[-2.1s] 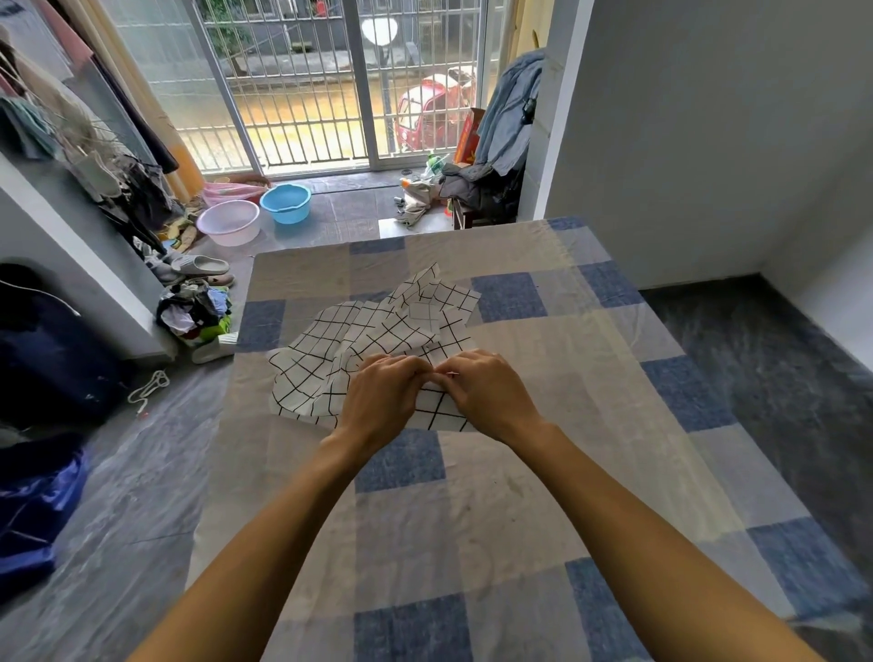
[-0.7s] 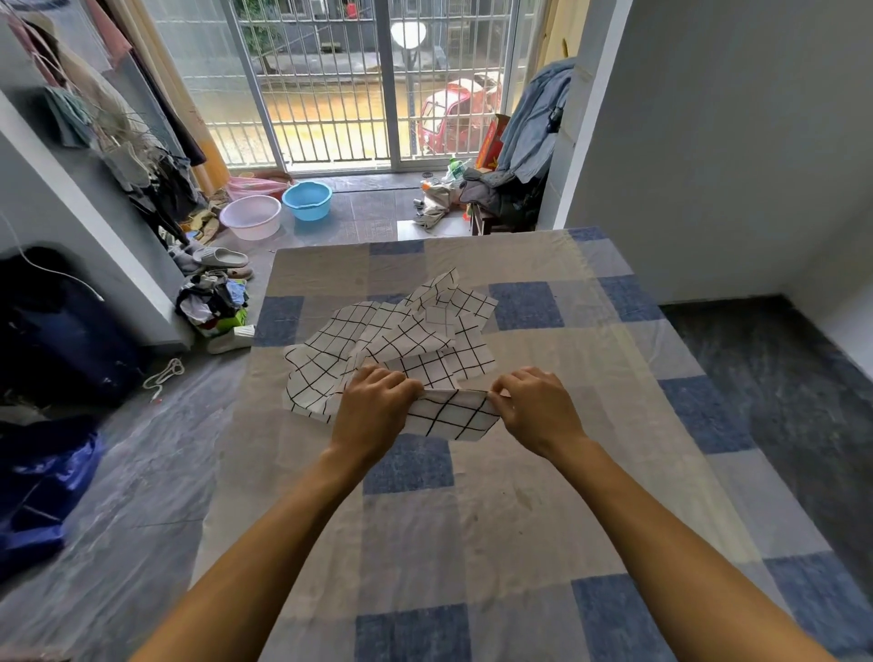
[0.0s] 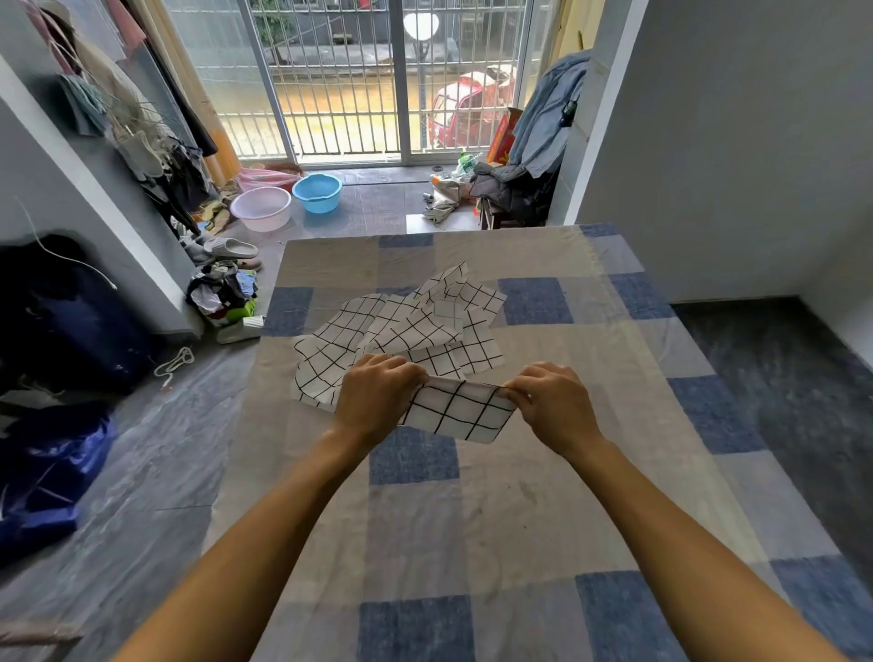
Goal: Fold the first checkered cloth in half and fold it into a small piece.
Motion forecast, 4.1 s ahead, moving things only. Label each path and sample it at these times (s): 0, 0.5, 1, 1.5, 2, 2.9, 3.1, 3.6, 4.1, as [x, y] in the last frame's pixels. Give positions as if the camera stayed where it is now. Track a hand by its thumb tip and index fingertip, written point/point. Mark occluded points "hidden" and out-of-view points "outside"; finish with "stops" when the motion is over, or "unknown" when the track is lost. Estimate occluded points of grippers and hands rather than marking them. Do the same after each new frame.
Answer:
white checkered cloth: [454, 408] [466, 422] [464, 435] [445, 438] [464, 456] [480, 425] [479, 421] [477, 430] [471, 431]
left hand: [426, 379]/[426, 376] [454, 387]/[451, 381] [457, 408]/[450, 391] [411, 418]/[409, 413] [461, 421]/[456, 419] [444, 404]/[442, 414] [442, 405]/[446, 409] [448, 411]/[455, 399] [449, 404]/[454, 391]
right hand: [503, 393]/[508, 394] [470, 385]/[467, 383] [465, 410]/[469, 412] [476, 423]/[479, 419] [473, 427]/[474, 420] [511, 407]/[506, 403] [506, 411]/[504, 401] [513, 410]/[504, 406] [507, 422]/[503, 421]

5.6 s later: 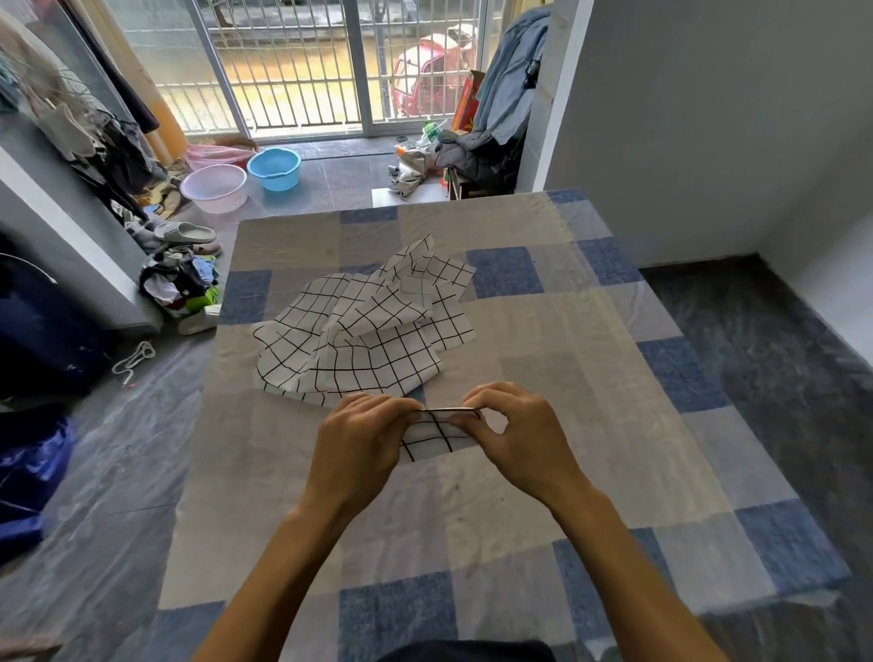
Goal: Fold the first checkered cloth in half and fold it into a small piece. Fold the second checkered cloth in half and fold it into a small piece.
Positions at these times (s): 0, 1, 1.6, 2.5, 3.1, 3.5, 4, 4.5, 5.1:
white checkered cloth: [434, 433] [433, 475] [447, 388] [461, 450] [464, 451] [457, 437] stops
left hand: [416, 410]/[422, 410] [413, 457]/[418, 451] [427, 385]/[424, 384] [442, 478]/[435, 446] [451, 466]/[448, 432] [408, 425]/[404, 404] [325, 326]/[325, 321] [368, 302]/[359, 298] [363, 303]/[361, 303]
right hand: [450, 415]/[459, 413] [448, 455]/[451, 454] [467, 384]/[470, 377] [475, 471]/[484, 443] [477, 468]/[487, 440] [447, 424]/[448, 411] [384, 348]/[386, 337] [393, 332]/[397, 317] [391, 292]/[400, 275]

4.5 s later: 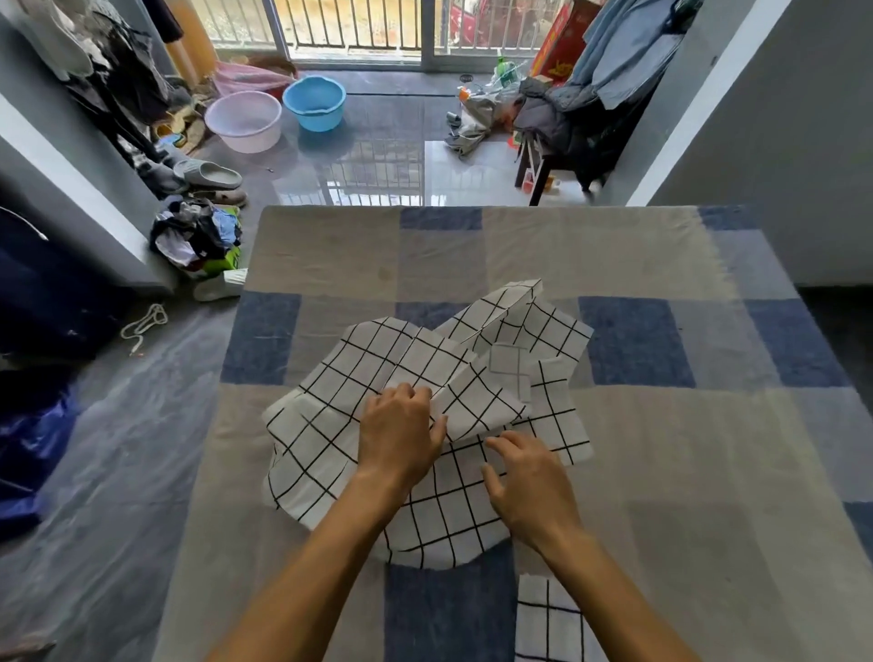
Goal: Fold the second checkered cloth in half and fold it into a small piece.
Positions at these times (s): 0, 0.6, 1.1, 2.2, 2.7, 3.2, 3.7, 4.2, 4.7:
white checkered cloth: [398, 437] [404, 450] [438, 517] [523, 581] [552, 575] [563, 572] [585, 616] outside outside
left hand: [447, 407]/[431, 390] [444, 429]/[442, 426] [442, 497]/[439, 488] [553, 622]/[556, 565] outside outside/[552, 564] outside/[649, 661] unknown
right hand: [480, 458]/[485, 425] [490, 410]/[504, 375] [499, 424]/[512, 407] [692, 628]/[614, 618] [776, 567]/[839, 487] outside outside outside outside

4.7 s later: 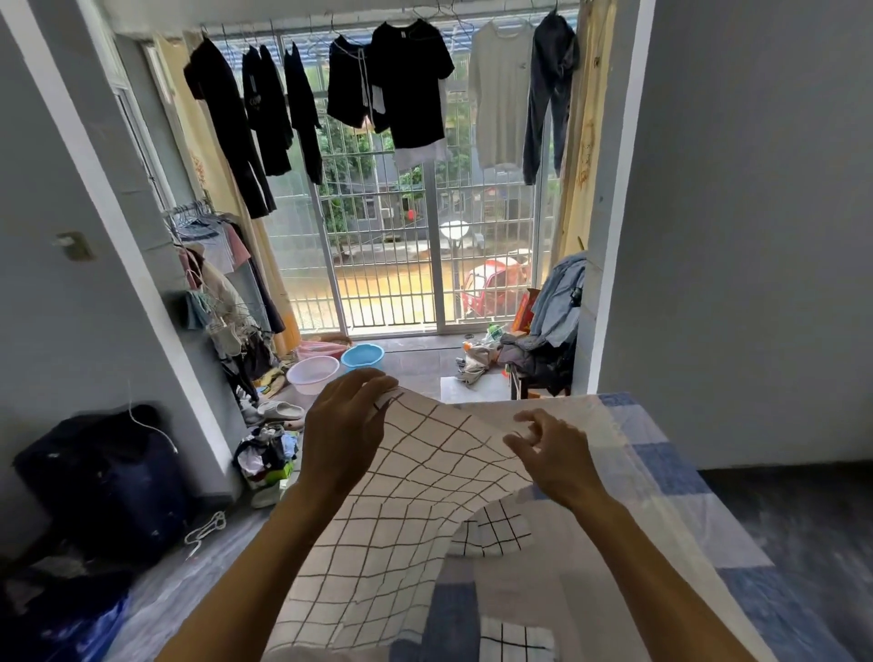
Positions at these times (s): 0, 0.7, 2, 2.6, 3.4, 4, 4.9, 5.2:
white checkered cloth: [396, 512] [483, 556] outside [642, 656] outside outside outside outside
left hand: [386, 400]/[388, 381] [353, 490]/[354, 475] [477, 501]/[466, 489] [526, 495]/[521, 494] [485, 590]/[486, 585] outside outside/[554, 627] outside/[525, 618]
right hand: [505, 431]/[513, 421] [606, 441]/[620, 436] [766, 496]/[771, 490] [691, 503]/[702, 509] [692, 627]/[701, 636] outside outside/[601, 657] outside

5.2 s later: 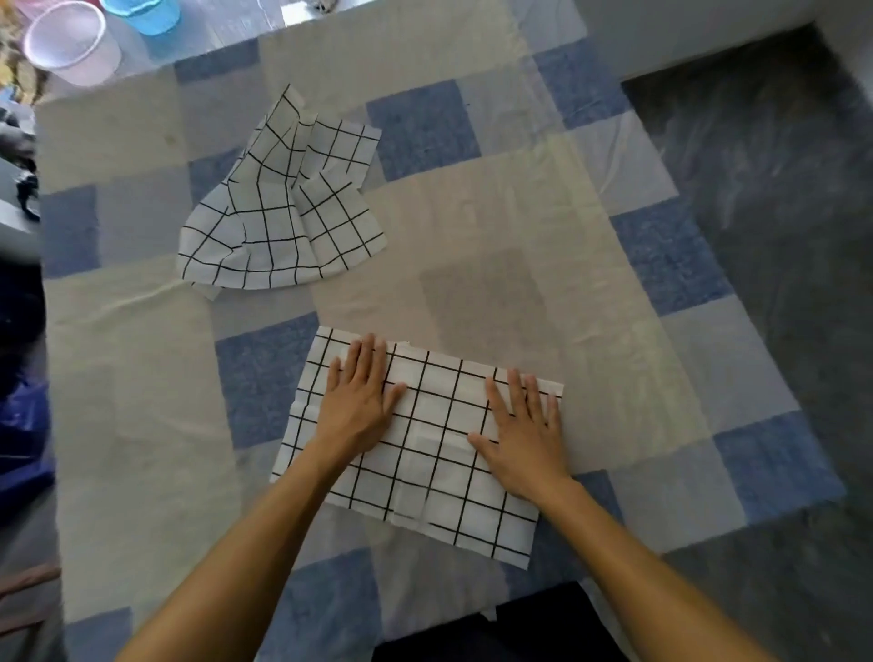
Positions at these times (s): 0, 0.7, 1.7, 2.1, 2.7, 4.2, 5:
white checkered cloth: [421, 445] [418, 442] [416, 440] [415, 441] [419, 440] [391, 379] [452, 389]
left hand: [402, 379]/[378, 338] [361, 363]/[345, 328] [360, 368]/[343, 334] [387, 374]/[376, 334] [404, 366]/[399, 325] [399, 291]/[412, 291] [476, 260]/[477, 247]
right hand: [471, 427]/[495, 373] [432, 403]/[457, 353] [452, 399]/[477, 355] [403, 390]/[419, 346] [469, 384]/[489, 349] [431, 301]/[438, 285] [476, 270]/[473, 211]

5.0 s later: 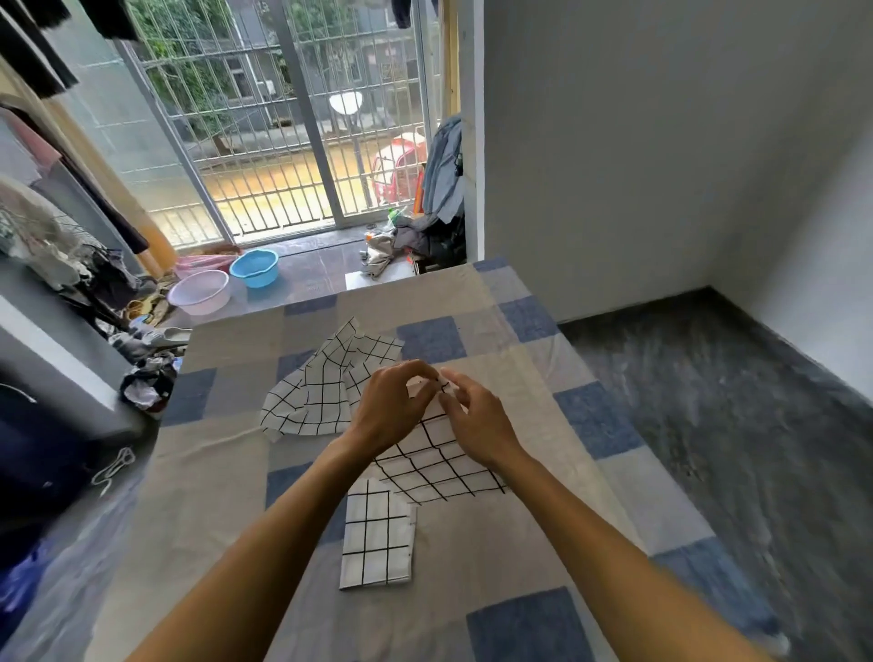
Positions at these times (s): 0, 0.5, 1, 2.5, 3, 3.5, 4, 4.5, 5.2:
white checkered cloth: [430, 453] [422, 456] [415, 440] [428, 441] [429, 431] [448, 413] [412, 417] [402, 405] [403, 397]
left hand: [440, 381]/[441, 376] [426, 368]/[429, 360] [397, 364]/[404, 352] [413, 392]/[412, 392] [416, 393]/[416, 393] [410, 390]/[404, 385] [409, 379]/[408, 376] [385, 363]/[388, 369] [388, 353]/[391, 363]
right hand: [442, 388]/[443, 365] [442, 405]/[446, 390] [439, 400]/[444, 398] [441, 395]/[447, 404] [443, 410]/[448, 406] [453, 371]/[467, 399] [413, 378]/[413, 357] [418, 357]/[422, 350] [395, 337]/[400, 339]

